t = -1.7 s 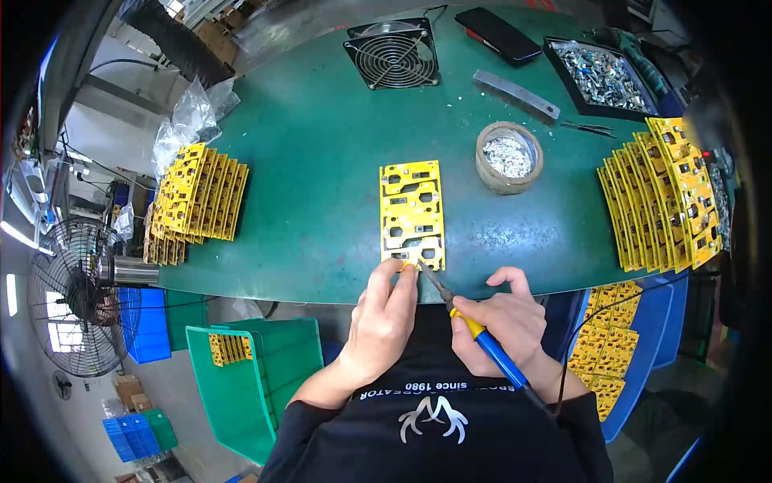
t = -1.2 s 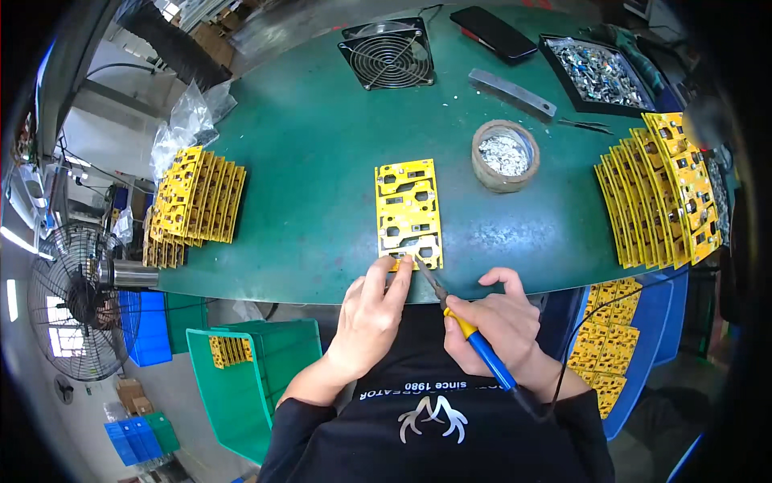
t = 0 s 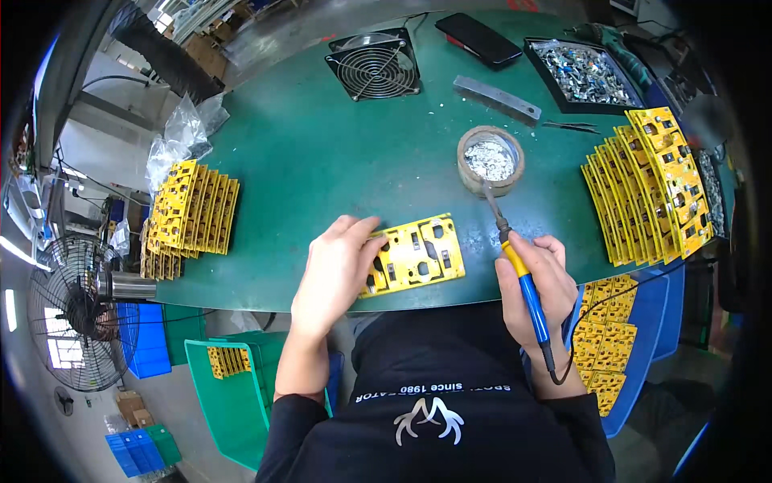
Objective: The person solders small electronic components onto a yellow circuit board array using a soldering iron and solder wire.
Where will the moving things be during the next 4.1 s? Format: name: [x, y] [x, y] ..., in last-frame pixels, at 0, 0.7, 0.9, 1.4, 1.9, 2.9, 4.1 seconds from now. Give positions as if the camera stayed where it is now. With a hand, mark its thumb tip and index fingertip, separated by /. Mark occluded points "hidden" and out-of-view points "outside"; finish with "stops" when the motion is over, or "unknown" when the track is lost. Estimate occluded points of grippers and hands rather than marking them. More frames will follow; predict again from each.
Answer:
blue and yellow soldering iron: [522, 270] [528, 277] [497, 306] [486, 307] [488, 308] [477, 314] [497, 319]
yellow circuit board panel: [408, 255] [417, 256] [416, 256] [416, 255] [416, 255] [415, 254] [411, 219]
thin solder wire: hidden [395, 263] [415, 258] [420, 248] [420, 248] [415, 245] [414, 263]
left hand: [379, 240]/[373, 225] [388, 273]/[382, 271] [403, 267]/[405, 259] [407, 287]/[414, 252] [400, 286]/[410, 250] [392, 287]/[412, 245] [404, 279]/[407, 269]
right hand: [498, 263]/[511, 236] [507, 264]/[515, 241] [478, 294]/[483, 273] [468, 299]/[469, 279] [466, 300]/[470, 280] [457, 301]/[458, 285] [478, 305]/[478, 288]

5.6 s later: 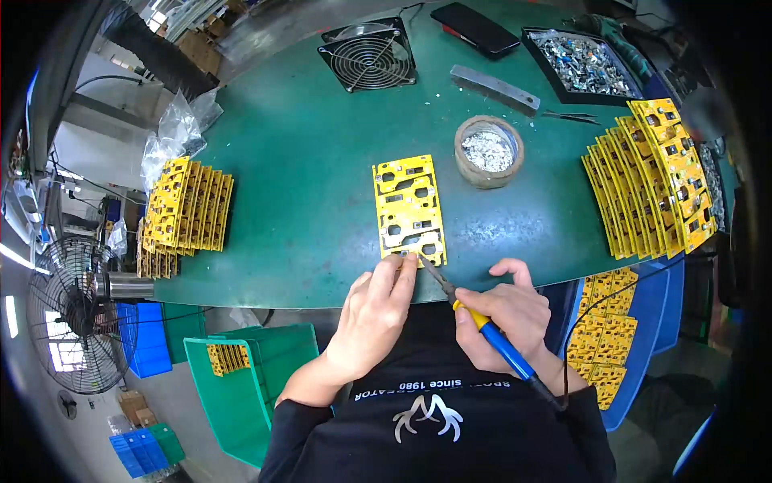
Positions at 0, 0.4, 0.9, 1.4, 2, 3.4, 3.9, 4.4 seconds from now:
blue and yellow soldering iron: [482, 322] [536, 257] [483, 261] [475, 253] [724, 258] [538, 281] [513, 272] [504, 266]
yellow circuit board panel: [409, 210] [408, 211] [416, 228] [423, 230] [689, 161] stops
stack of yellow circuit boards: [193, 208] [193, 208] [193, 208] [193, 208] [193, 208] [193, 208] [205, 201] [210, 200]
thin solder wire: [415, 254] [415, 253] [415, 270] [409, 270] [405, 267] [213, 263] [251, 284] [264, 281]
left hand: [389, 296]/[414, 255] [392, 291]/[417, 255] [407, 278]/[407, 271] [397, 282]/[397, 274] [394, 277]/[394, 272] [218, 268]/[219, 266] [227, 246]/[226, 239] [237, 244]/[234, 237]
right hand: [463, 311]/[461, 296] [517, 240]/[528, 216] [446, 282]/[464, 235] [441, 288]/[463, 224] unknown

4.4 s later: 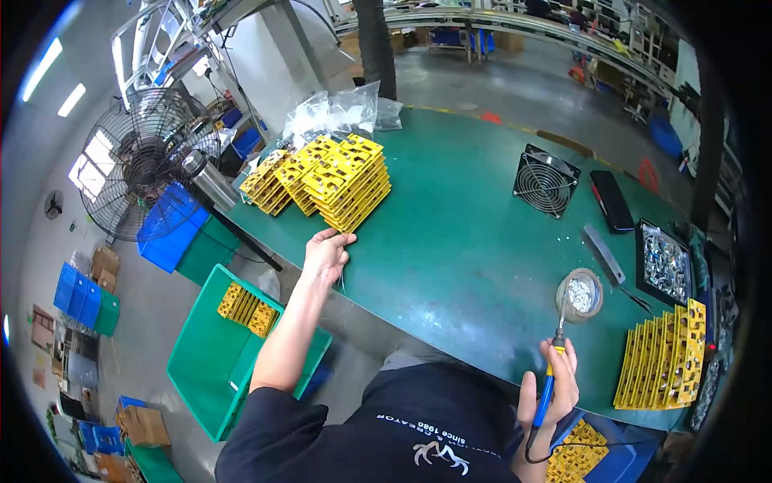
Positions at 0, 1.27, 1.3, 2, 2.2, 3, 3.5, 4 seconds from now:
blue and yellow soldering iron: [551, 372] [572, 347] [573, 348] [527, 365] [521, 363] [555, 384] [520, 391] [519, 390]
yellow circuit board panel: [343, 167] [353, 205] [353, 204] [495, 318] [503, 324] [496, 327] stops
stack of yellow circuit boards: [351, 186] [368, 226] stops
thin solder wire: [341, 278] hidden hidden hidden hidden [494, 324] stops
left hand: [344, 235]/[342, 227] [355, 241]/[317, 202] [355, 239]/[318, 199] [465, 364]/[458, 320] [465, 384]/[464, 338] [484, 330]/[488, 323] [485, 338]/[495, 326] [486, 339]/[494, 328]
right hand: [532, 374]/[551, 346] [567, 342]/[578, 320] [566, 343]/[578, 321] [510, 365]/[526, 345] [505, 363]/[521, 343] [537, 375]/[558, 358] [507, 378]/[521, 364] [506, 375]/[519, 362]

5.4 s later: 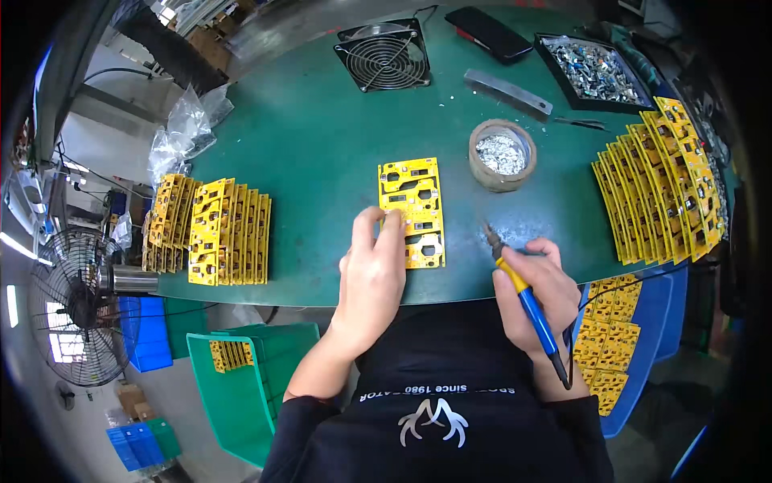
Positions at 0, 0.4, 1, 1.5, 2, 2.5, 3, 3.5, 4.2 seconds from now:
blue and yellow soldering iron: [521, 286] [489, 331] [479, 329] [474, 329] [544, 275] [537, 273] [526, 277] [521, 281] [533, 273]
yellow circuit board panel: [411, 214] [412, 214] [412, 213] [411, 213] [411, 213] [424, 233] [409, 241] [415, 249] [417, 249]
thin solder wire: [402, 211] [415, 265] [416, 263] [413, 255] [412, 254] [416, 203] [380, 230] [404, 247] [415, 236]
left hand: [399, 232]/[397, 215] [409, 284]/[410, 269] [411, 284]/[413, 270] [393, 292]/[406, 255] [390, 286]/[412, 256] [407, 225]/[410, 206] [376, 235]/[369, 223] [393, 255]/[391, 247] [409, 264]/[414, 243]
right hand: [497, 273]/[504, 254] [470, 318]/[468, 306] [458, 315]/[457, 300] [455, 316]/[454, 301] [522, 255]/[533, 236] [514, 260]/[526, 236] [504, 264]/[514, 239] [498, 269]/[509, 245] [511, 260]/[523, 236]

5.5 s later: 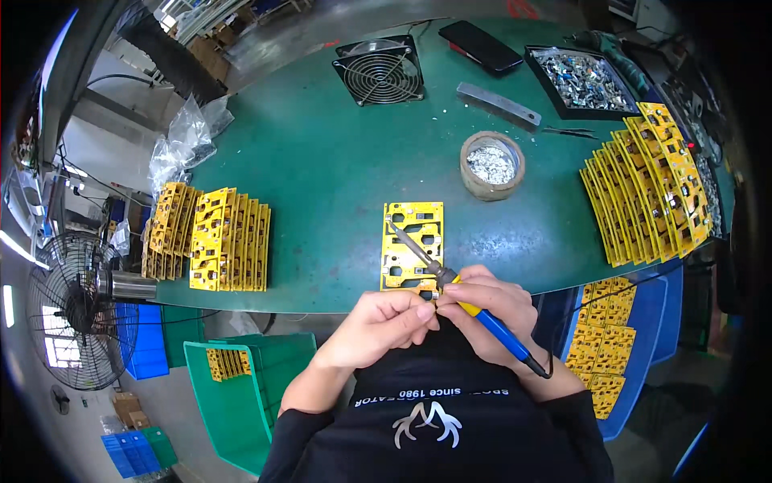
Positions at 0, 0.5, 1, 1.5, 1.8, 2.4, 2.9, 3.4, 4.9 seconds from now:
blue and yellow soldering iron: [475, 312] [530, 259] [492, 299] [475, 313] [467, 319] [504, 298] [518, 274] [485, 322] [478, 325]
yellow circuit board panel: [413, 252] [413, 252] [412, 256] [413, 256] [413, 256] [413, 256] [401, 223] stops
thin solder wire: [437, 307] [411, 258] [413, 248] [415, 248] [414, 248] [411, 243] [396, 226] [408, 273] [415, 271]
left hand: [427, 307]/[433, 327] [404, 267]/[404, 261] [410, 265]/[412, 253] [414, 268]/[413, 251] [413, 268]/[412, 252] [395, 285]/[409, 249] [394, 234]/[387, 220] [401, 282]/[399, 275] [413, 287]/[409, 272]
right hand: [438, 309]/[445, 287] [509, 247]/[520, 220] [468, 286]/[476, 265] [453, 302]/[454, 284] [451, 305]/[449, 291] [483, 283]/[486, 263] [498, 261]/[506, 235] [462, 309]/[461, 295] [455, 315]/[453, 300]

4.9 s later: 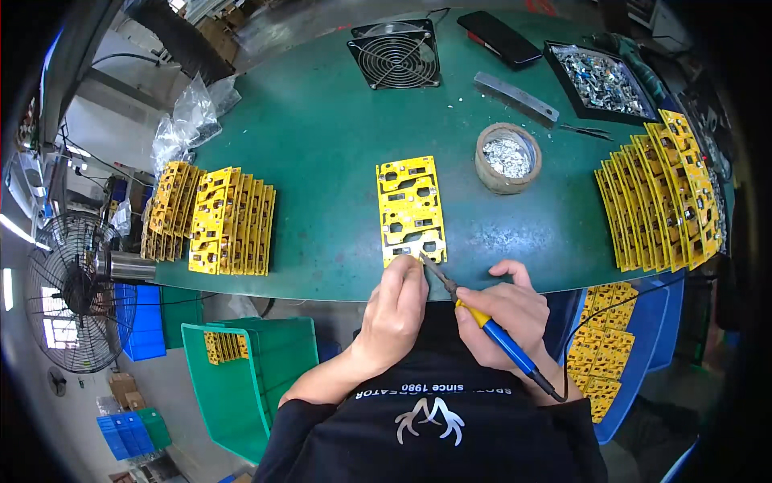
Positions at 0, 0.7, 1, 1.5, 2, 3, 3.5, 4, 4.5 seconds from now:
blue and yellow soldering iron: [485, 321] [495, 318] [550, 270] [508, 272] [475, 253] [690, 314] [728, 255] [715, 299] [522, 296]
yellow circuit board panel: [411, 211] [411, 212] [412, 211] [419, 218] [422, 222] [672, 199] [703, 180] [709, 183] [709, 183]
thin solder wire: [422, 262] [414, 251] [415, 250] [414, 258] [416, 262] [417, 273] [418, 271] [256, 257] hidden
left hand: [420, 278]/[417, 262] [394, 287]/[410, 251] [395, 285]/[411, 250] [405, 266]/[404, 256] [409, 270]/[407, 266] [401, 285]/[406, 278] [402, 282]/[408, 278] [249, 273]/[251, 262] [245, 259]/[196, 250]
right hand: [462, 309]/[461, 294] [466, 307]/[468, 291] [524, 252]/[537, 230] [481, 263]/[492, 236] [431, 287]/[464, 221] [629, 295]/[717, 259] unknown

